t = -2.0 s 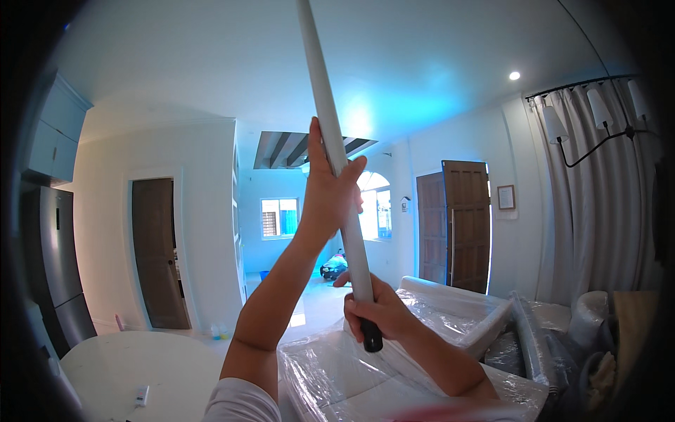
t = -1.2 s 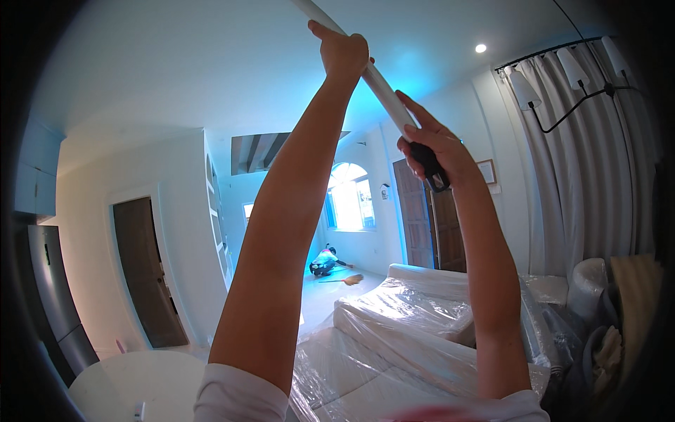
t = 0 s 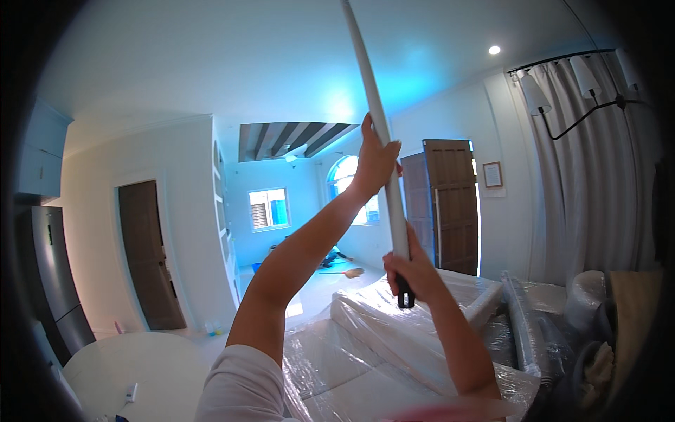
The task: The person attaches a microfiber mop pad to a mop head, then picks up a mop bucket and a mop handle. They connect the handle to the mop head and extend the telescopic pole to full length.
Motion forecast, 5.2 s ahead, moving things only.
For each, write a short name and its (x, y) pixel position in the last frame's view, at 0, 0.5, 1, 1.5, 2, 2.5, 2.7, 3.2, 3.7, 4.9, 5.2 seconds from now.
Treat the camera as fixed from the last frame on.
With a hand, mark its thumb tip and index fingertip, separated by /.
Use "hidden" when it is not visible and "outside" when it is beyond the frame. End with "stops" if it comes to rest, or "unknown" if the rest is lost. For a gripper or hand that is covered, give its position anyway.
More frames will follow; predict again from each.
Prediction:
white telescopic mop with black grip: (382, 129) (244, 168) (262, 87) (386, 112) (406, 126) (297, 158) (274, 163) (276, 115) (370, 134) (278, 153) (269, 136)
left hand: (398, 144)/(369, 113) (247, 127)/(227, 119) (247, 54)/(227, 52) (383, 87)/(351, 76) (408, 105)/(390, 95) (312, 151)/(297, 144) (274, 131)/(259, 126) (263, 84)/(252, 83) (368, 111)/(353, 105) (277, 130)/(266, 127) (260, 105)/(249, 103)
right hand: (386, 261)/(399, 219) (267, 242)/(273, 206) (267, 118)/(272, 102) (410, 160)/(409, 144) (414, 176)/(418, 156) (323, 242)/(321, 226) (296, 207)/(294, 203) (283, 141)/(285, 140) (387, 178)/(386, 166) (297, 198)/(297, 196) (282, 160)/(283, 162)

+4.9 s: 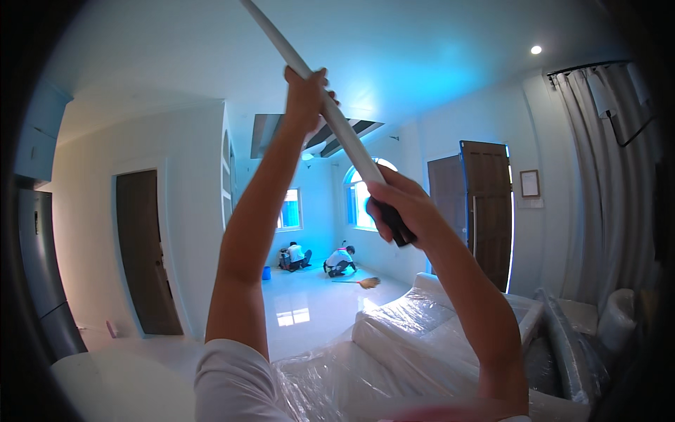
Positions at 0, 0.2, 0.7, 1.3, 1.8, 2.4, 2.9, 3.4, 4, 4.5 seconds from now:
white telescopic mop with black grip: (329, 110) (309, 88) (381, 92) (433, 128) (396, 167) (299, 103) (387, 78) (462, 128) (433, 181) (292, 236)
left hand: (328, 75)/(305, 74) (296, 46)/(277, 46) (359, 52)/(338, 49) (436, 104)/(417, 95) (416, 183)/(393, 165) (285, 53)/(264, 53) (365, 35)/(342, 32) (457, 100)/(440, 93) (436, 167)/(432, 172) (302, 177)/(314, 176)
right hand: (369, 193)/(360, 189) (337, 121)/(334, 128) (412, 127)/(405, 131) (444, 175)/(439, 173) (424, 285)/(429, 259) (328, 144)/(325, 131) (428, 126)/(415, 119) (492, 194)/(484, 179) (435, 322)/(446, 290) outside

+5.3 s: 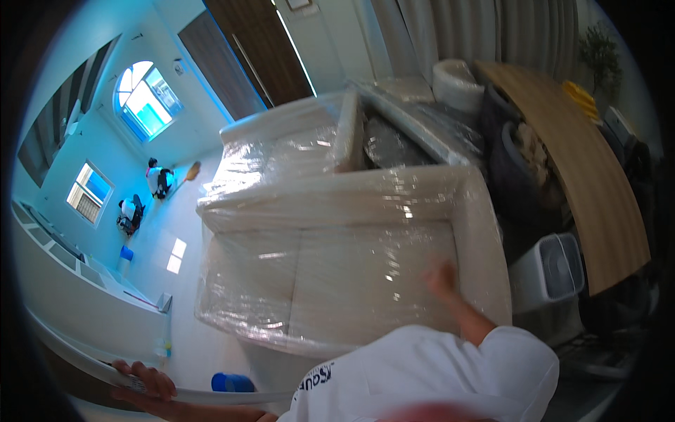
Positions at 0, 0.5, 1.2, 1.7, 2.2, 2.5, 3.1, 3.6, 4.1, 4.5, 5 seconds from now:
white telescopic mop with black grip: (121, 380) outside outside outside hidden outside hidden hidden hidden hidden hidden
left hand: (115, 388)/(126, 365) outside outside unknown
right hand: (424, 276)/(433, 255) (477, 308)/(488, 277) (475, 311)/(484, 278) (485, 310)/(477, 287) (486, 308)/(472, 290) (456, 312)/(453, 311) (535, 389)/(532, 394) outside outside outside outside

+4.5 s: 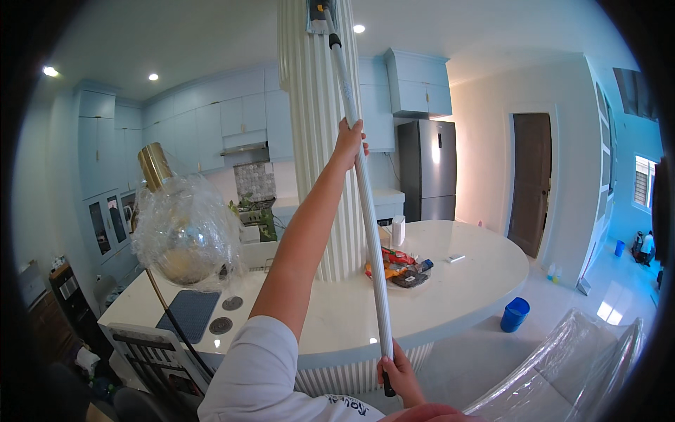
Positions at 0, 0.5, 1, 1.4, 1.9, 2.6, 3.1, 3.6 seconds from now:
white telescopic mop with black grip: (362, 174) (358, 179) (348, 179) (368, 152) (378, 120) (370, 118) (402, 188) (433, 264)
left hand: (362, 121)/(355, 120) (347, 118)/(357, 119) (342, 128)/(348, 132) (382, 143)/(347, 116) (392, 115)/(365, 97) (375, 82)/(349, 68) (381, 85)/(374, 89) (422, 190)/(401, 183)
right hand: (385, 358)/(388, 338) (366, 364)/(382, 340) (363, 366)/(365, 345) (402, 303)/(382, 299) (406, 231)/(377, 238) (398, 206)/(367, 220) (453, 389)/(418, 401) outside

